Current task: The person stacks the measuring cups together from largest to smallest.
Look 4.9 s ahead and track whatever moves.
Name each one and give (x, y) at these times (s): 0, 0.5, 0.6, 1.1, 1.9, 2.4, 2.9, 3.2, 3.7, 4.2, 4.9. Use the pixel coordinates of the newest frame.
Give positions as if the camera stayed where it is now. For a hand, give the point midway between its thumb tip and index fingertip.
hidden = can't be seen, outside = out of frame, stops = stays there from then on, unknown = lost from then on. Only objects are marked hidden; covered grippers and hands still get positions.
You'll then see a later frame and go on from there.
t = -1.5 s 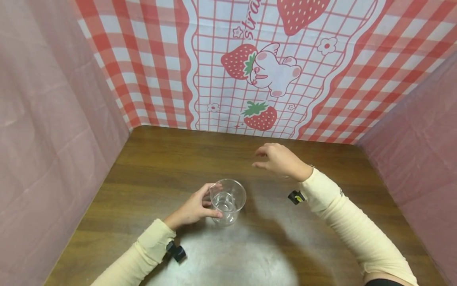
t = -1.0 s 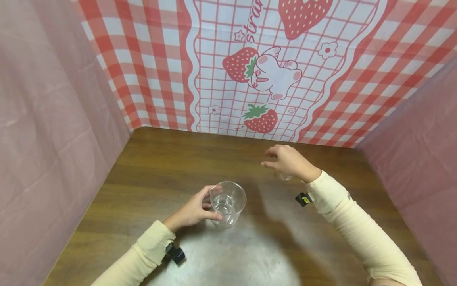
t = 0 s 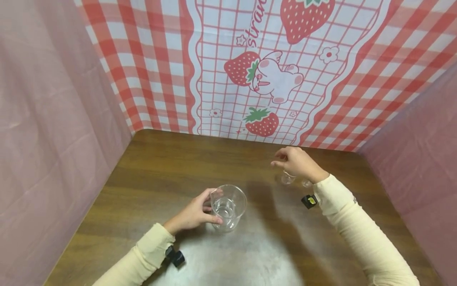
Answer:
right hand: (277, 160) (281, 159) (281, 159) (285, 159) (288, 162) (290, 164) (291, 169) stops

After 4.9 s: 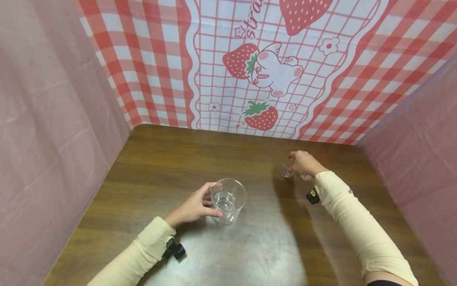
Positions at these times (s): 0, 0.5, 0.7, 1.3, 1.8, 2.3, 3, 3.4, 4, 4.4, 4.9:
small clear glass measuring cup: (288, 168) (287, 167) (287, 166) (287, 164) (287, 163) (287, 161) (284, 159) (282, 158) (281, 157) stops
right hand: (291, 164) (291, 162) (291, 161) (291, 159) (291, 158) (291, 157) (287, 154) (286, 153) (284, 153) stops

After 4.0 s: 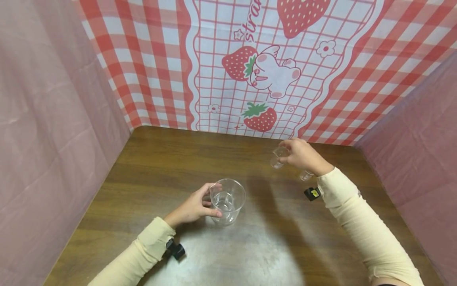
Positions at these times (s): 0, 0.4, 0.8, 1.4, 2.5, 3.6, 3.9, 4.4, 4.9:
small clear glass measuring cup: (279, 157) (279, 157) (276, 156) (274, 156) (269, 159) (258, 164) (256, 165) (253, 168) (250, 170)
right hand: (282, 154) (281, 154) (279, 153) (277, 153) (271, 155) (260, 160) (259, 161) (255, 165) (252, 167)

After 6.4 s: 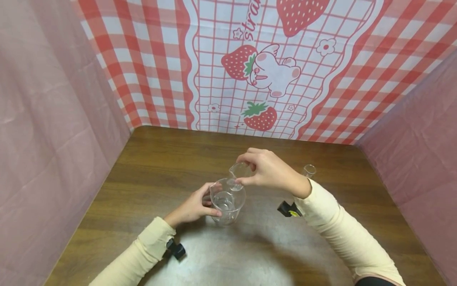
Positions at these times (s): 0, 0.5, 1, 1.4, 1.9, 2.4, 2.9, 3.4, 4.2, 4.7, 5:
small clear glass measuring cup: (239, 176) (236, 179) (233, 183) (231, 186) (228, 191) (226, 195) (224, 196) stops
right hand: (241, 173) (238, 176) (234, 180) (232, 183) (230, 187) (227, 192) (226, 194) (227, 193) (225, 196) stops

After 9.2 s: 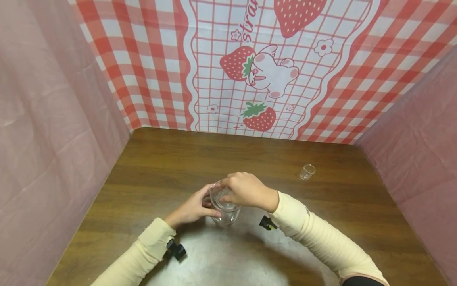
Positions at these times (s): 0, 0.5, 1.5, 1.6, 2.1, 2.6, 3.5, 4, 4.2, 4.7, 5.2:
right hand: (224, 193) (226, 191) (232, 186) (233, 186) (236, 182) (241, 179) (247, 173) (253, 170) (255, 169) (262, 164) (269, 162)

